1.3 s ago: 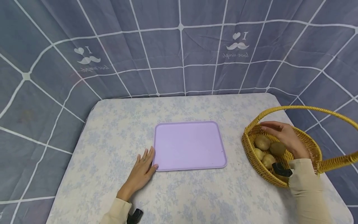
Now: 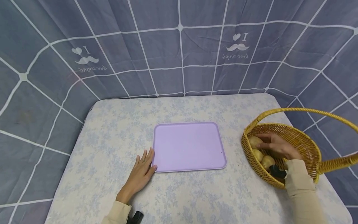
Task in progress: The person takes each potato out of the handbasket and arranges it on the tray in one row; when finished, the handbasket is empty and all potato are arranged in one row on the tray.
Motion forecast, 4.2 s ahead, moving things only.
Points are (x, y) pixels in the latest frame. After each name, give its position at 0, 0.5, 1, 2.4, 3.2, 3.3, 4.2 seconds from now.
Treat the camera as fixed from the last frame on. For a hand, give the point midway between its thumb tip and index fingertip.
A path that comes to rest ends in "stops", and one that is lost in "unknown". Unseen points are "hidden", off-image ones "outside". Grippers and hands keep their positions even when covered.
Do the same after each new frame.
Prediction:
large oval potato: (256, 142) (257, 141) (269, 138) (162, 149) stops
right hand: (254, 141) (258, 139) (272, 137) (160, 147) (169, 138) (173, 137) (283, 126)

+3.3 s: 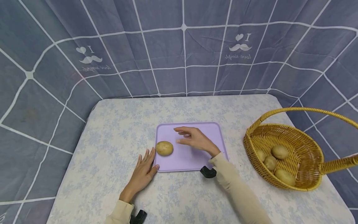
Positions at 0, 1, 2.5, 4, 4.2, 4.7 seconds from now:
round tan potato: (280, 152) (280, 152) (279, 141) (185, 140) (182, 143) (180, 147)
right hand: (175, 135) (286, 125) (278, 138) (183, 137) (179, 140) (177, 145)

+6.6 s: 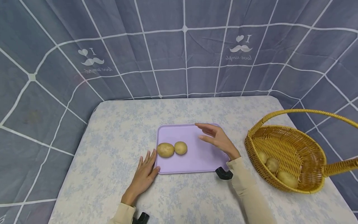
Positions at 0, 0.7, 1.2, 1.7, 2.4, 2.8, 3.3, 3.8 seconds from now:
right hand: (196, 131) (251, 128) (268, 132) (276, 131) (265, 138) (260, 142) (257, 147) (257, 153)

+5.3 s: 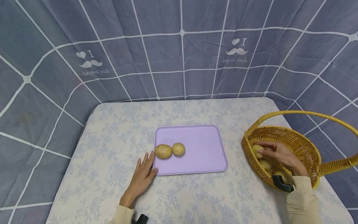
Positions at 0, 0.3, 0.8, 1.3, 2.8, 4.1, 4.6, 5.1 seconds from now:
small yellow potato: (258, 151) (259, 148) (259, 141) (248, 135) (192, 147) stops
right hand: (256, 147) (259, 144) (259, 138) (248, 132) (189, 144) (185, 146) (186, 145) (213, 136)

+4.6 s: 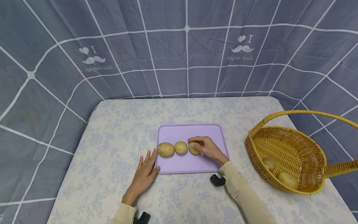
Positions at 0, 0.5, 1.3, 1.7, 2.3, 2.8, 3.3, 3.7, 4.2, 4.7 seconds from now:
small brownish oblong potato: (268, 164) (268, 164) (268, 164) (268, 164) (268, 164) (268, 164) (270, 163) (269, 162) (268, 159) (270, 149)
right hand: (189, 144) (217, 135) (273, 134) (268, 140) (262, 150) (261, 157) (262, 160) (260, 161) (259, 157) (263, 146)

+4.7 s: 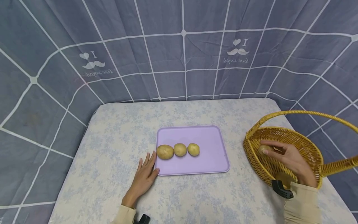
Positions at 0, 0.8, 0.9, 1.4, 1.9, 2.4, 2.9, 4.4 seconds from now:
small brownish oblong potato: (266, 150) (214, 144) (209, 148) (207, 152) (205, 150) stops
right hand: (260, 147) (209, 145) (204, 148) (200, 154) (197, 149) (197, 149) (209, 145) (274, 159)

